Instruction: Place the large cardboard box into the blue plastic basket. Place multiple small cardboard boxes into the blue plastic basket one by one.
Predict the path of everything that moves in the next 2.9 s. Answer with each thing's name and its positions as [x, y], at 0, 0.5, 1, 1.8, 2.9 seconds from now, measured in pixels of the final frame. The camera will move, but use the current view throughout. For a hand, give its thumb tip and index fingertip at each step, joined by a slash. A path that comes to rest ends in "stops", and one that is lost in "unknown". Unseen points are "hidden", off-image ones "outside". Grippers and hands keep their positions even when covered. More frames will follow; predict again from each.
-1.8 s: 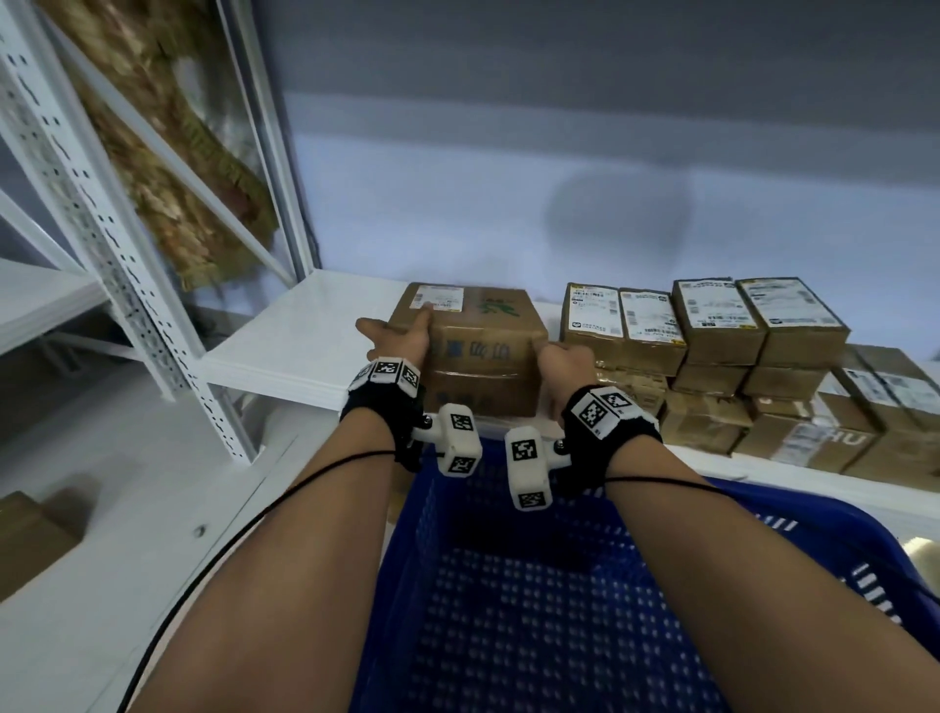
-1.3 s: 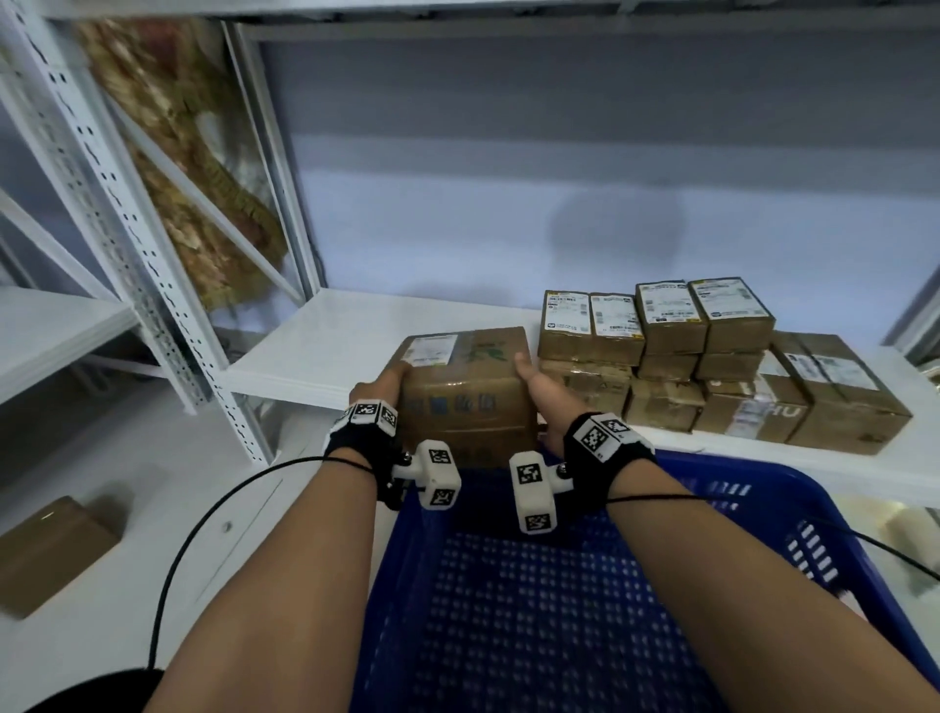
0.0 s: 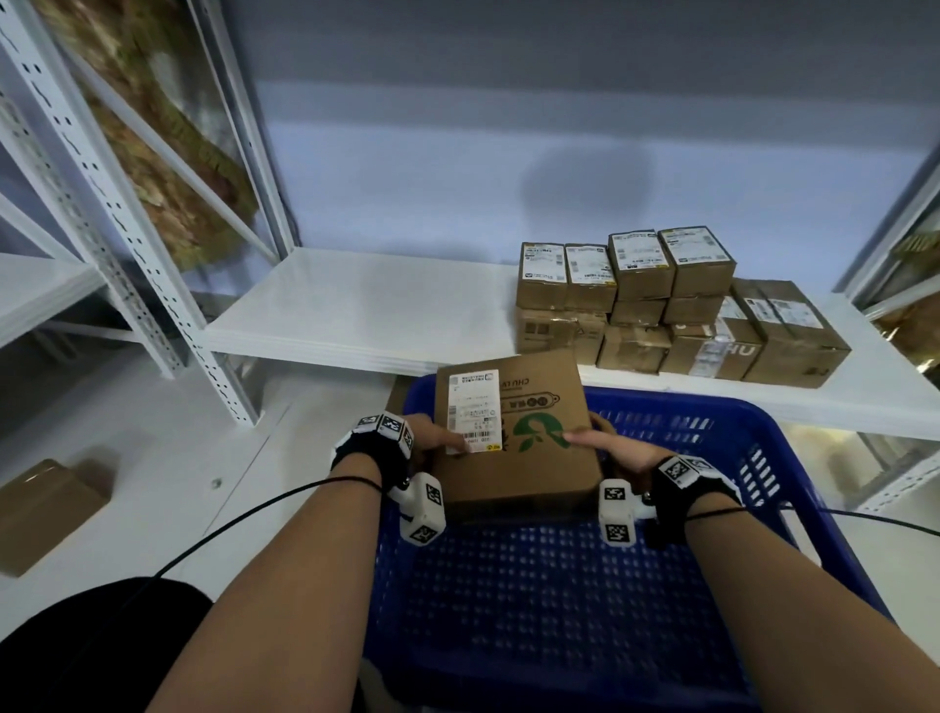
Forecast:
large cardboard box with green logo: [513, 434] [504, 468] [480, 493] [489, 517] [489, 517]
left hand: [482, 447]/[449, 445] [415, 421]/[380, 398] [417, 426]/[415, 429] [424, 441]/[412, 428] [412, 449]/[417, 433]
right hand: [554, 439]/[578, 417] [542, 466]/[552, 457] [511, 497]/[518, 494] [520, 413]/[547, 411] [516, 289]/[532, 276]

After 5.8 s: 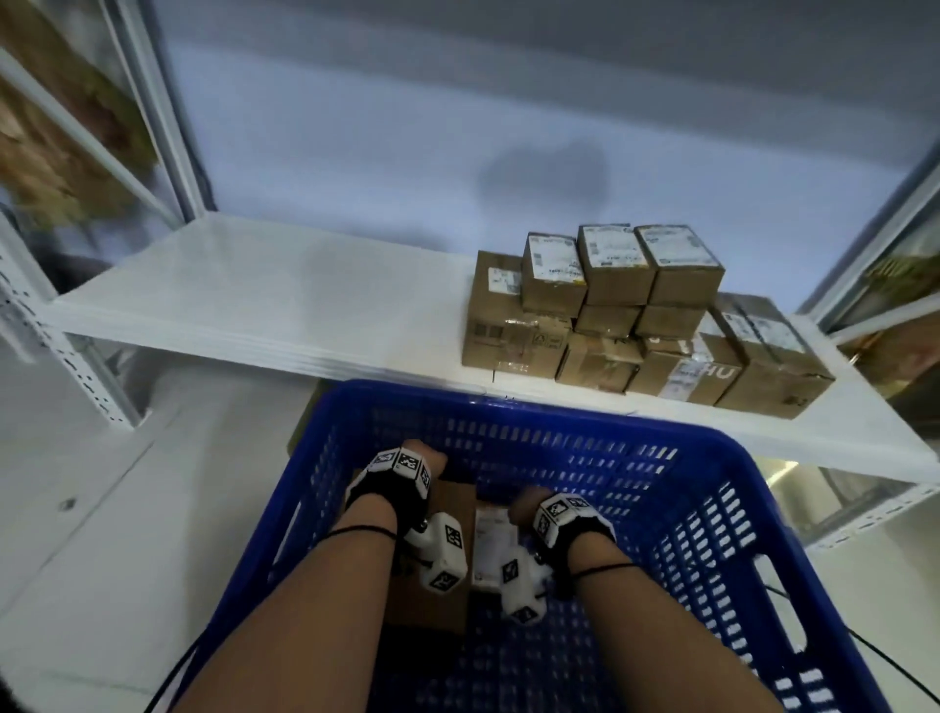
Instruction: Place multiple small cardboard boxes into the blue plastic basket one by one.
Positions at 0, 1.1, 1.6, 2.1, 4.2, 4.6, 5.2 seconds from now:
small labeled cardboard box: [554, 271] [549, 264] [540, 264] [540, 261] [497, 531] stops
left hand: [434, 463]/[425, 459] [409, 398]/[413, 382] [439, 392]/[434, 377] [445, 375]/[444, 378] unknown
right hand: [514, 510]/[521, 506] [527, 297]/[538, 285] [509, 290]/[538, 282] [505, 270]/[542, 267] [502, 532]/[515, 544] [541, 445]/[547, 456] [578, 268]/[617, 242]

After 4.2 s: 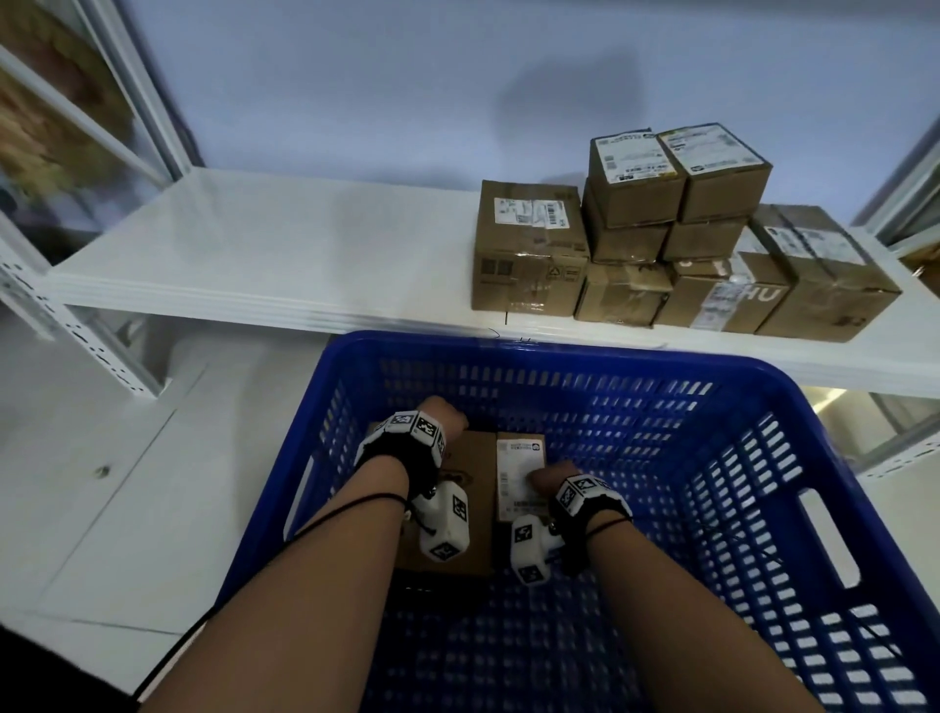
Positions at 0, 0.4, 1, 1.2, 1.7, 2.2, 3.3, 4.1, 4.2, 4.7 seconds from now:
small labeled cardboard box: [634, 176] [634, 176] [626, 159] [621, 161] [614, 167] [590, 244] [604, 482] [573, 494] stops
small labeled cardboard box: [624, 240] [624, 240] [624, 240] [624, 240] [624, 240] [624, 240] [624, 240] [624, 240] [624, 240] [636, 195]
right hand: [525, 477]/[540, 488] [561, 386]/[568, 397] [594, 180]/[641, 144] [596, 196]/[624, 181] [589, 209]/[641, 148] [555, 285]/[651, 234] [608, 504]/[617, 503] [598, 486]/[600, 489] [599, 452]/[603, 454] [620, 241]/[640, 210]

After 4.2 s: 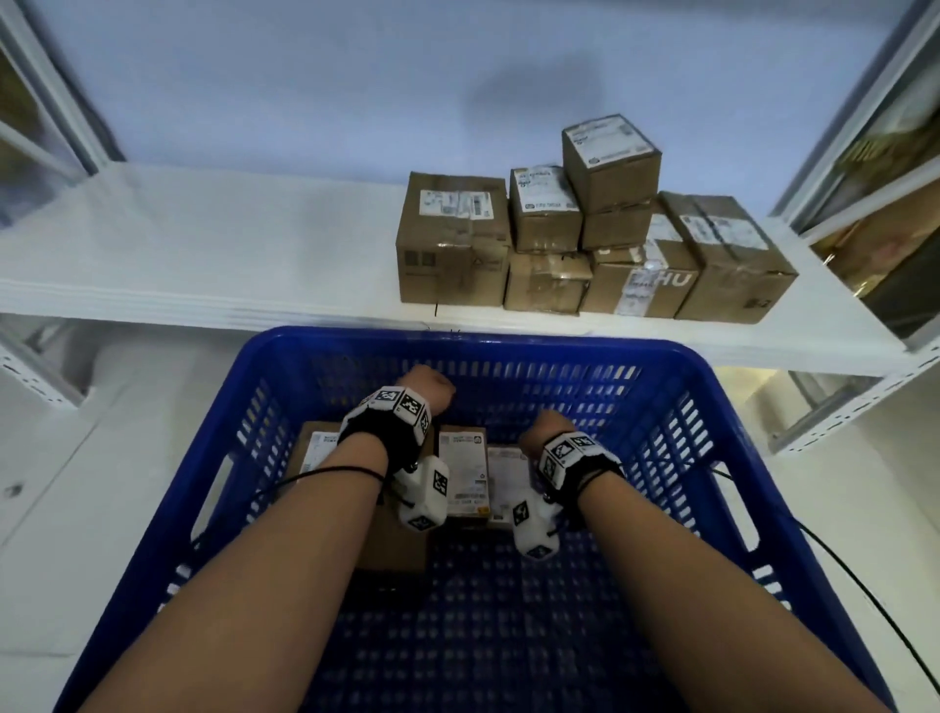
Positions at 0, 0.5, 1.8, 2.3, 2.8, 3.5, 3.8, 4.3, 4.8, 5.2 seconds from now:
small labeled cardboard box: [543, 206] [535, 182] [517, 184] [535, 183] [494, 291] [546, 468] [511, 467] [509, 481] stops
small labeled cardboard box: [611, 159] [611, 159] [611, 159] [611, 159] [611, 159] [611, 159] [611, 159] [611, 159] [523, 184] [526, 185]
left hand: [447, 388]/[450, 396] [425, 252]/[416, 256] [433, 273]/[442, 282] [468, 268]/[474, 287] [510, 319]/[501, 329] [452, 443]/[453, 448] [433, 449]/[433, 452] [442, 430]/[447, 438] [433, 290]/[433, 304] [416, 309]/[423, 321]
right hand: [530, 439]/[534, 441] [532, 230]/[552, 200] [519, 217]/[552, 174] [509, 245]/[587, 192] [492, 349]/[532, 301] [555, 466]/[564, 469] [532, 477]/[533, 475] [522, 451]/[530, 450] [516, 215]/[558, 175] [518, 219]/[519, 215]

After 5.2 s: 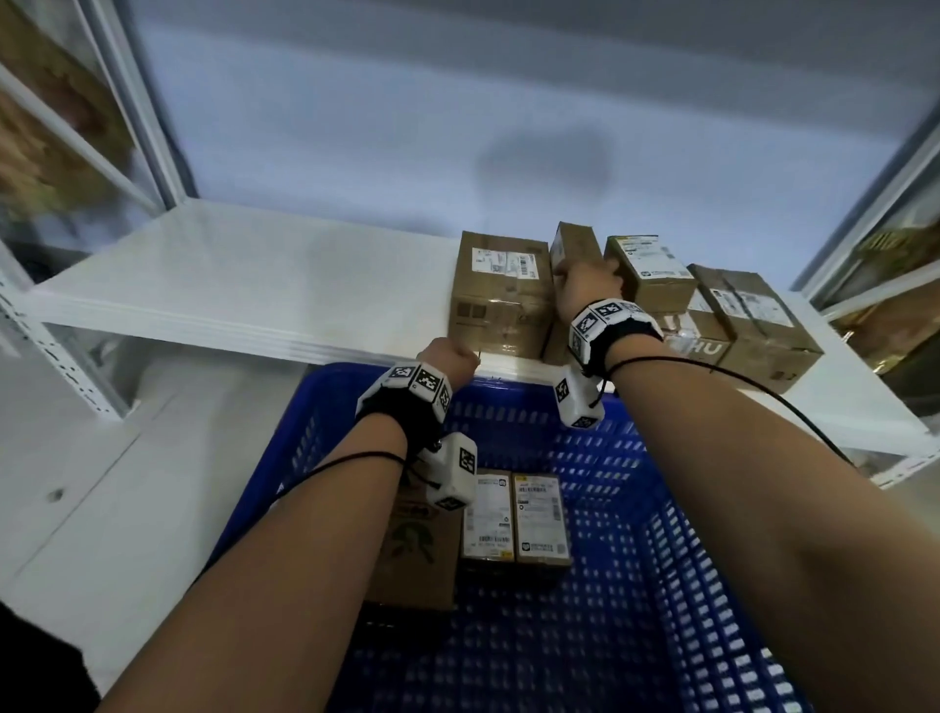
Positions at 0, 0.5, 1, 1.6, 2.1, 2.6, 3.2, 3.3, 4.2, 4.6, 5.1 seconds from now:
small labeled cardboard box: [576, 253] [633, 306] [590, 410] [587, 494] [582, 497] [616, 536] [588, 532] stops
small labeled cardboard box: [651, 272] [651, 272] [651, 272] [651, 272] [651, 272] [651, 272] [651, 272] [651, 272] [646, 264] [642, 267] [596, 303]
left hand: [468, 357]/[471, 367] [536, 337]/[538, 342] [560, 388]/[530, 391] [594, 495]/[553, 437] [553, 506]/[543, 489] [494, 494]/[499, 484] [484, 486]/[491, 483] [488, 475]/[493, 473] [471, 332]/[469, 342] [475, 351]/[471, 362] [569, 316]/[560, 339]
right hand: [566, 282]/[565, 277] [592, 342]/[636, 284] [560, 389]/[552, 392] [540, 453]/[544, 463] [565, 497]/[563, 497] [627, 549]/[632, 549] [598, 543]/[604, 546] [596, 526]/[599, 537] [639, 282]/[674, 248] [635, 287]/[692, 251] [582, 345]/[654, 314]

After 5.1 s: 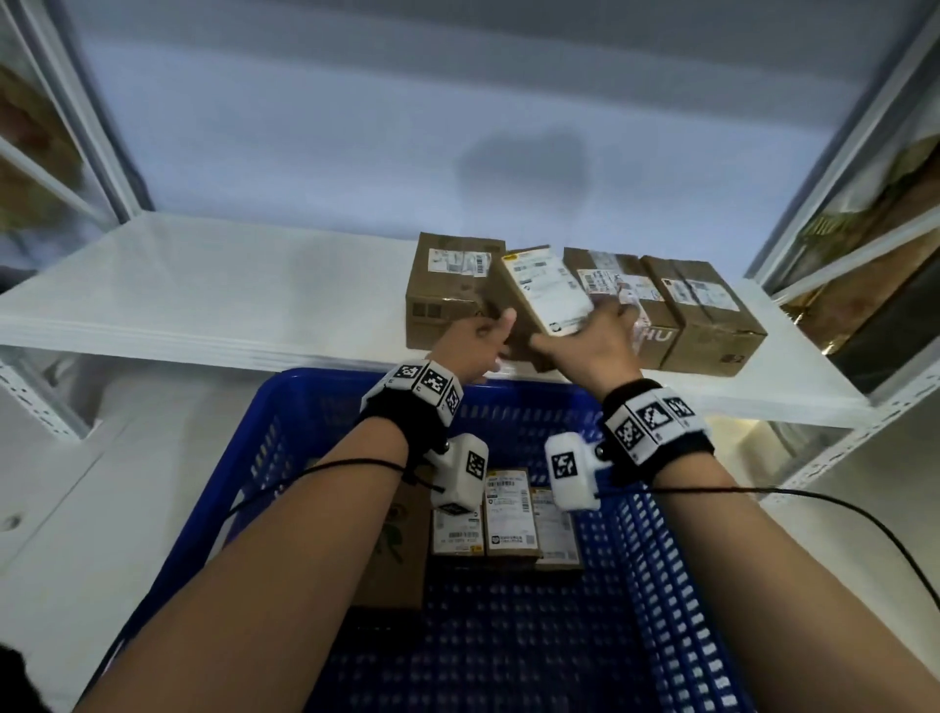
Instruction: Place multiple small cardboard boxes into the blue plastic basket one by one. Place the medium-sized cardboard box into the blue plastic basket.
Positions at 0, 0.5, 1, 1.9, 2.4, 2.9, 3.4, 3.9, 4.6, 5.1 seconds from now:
small labeled cardboard box: [540, 297] [549, 433] [576, 516] [557, 519] stops
medium taped cardboard box: [451, 285] [451, 285] [451, 285] [451, 285] [451, 285] [438, 286] [408, 329] [392, 424] [340, 488] [352, 506]
left hand: [515, 311]/[511, 334] [534, 433]/[520, 434] [475, 470]/[466, 478] [437, 397]/[447, 409] [395, 306]/[390, 291] [413, 280]/[411, 289] [383, 311]/[373, 328] [356, 444]/[329, 437] [301, 467]/[294, 459] [383, 390]/[379, 398]
right hand: [530, 339]/[601, 305] [562, 449]/[552, 428] [591, 523]/[603, 524] [560, 449]/[574, 457] [498, 323]/[514, 314] [492, 302]/[491, 298] [454, 286]/[476, 312] [408, 441]/[457, 397] [364, 491]/[369, 488] [478, 391]/[486, 384]

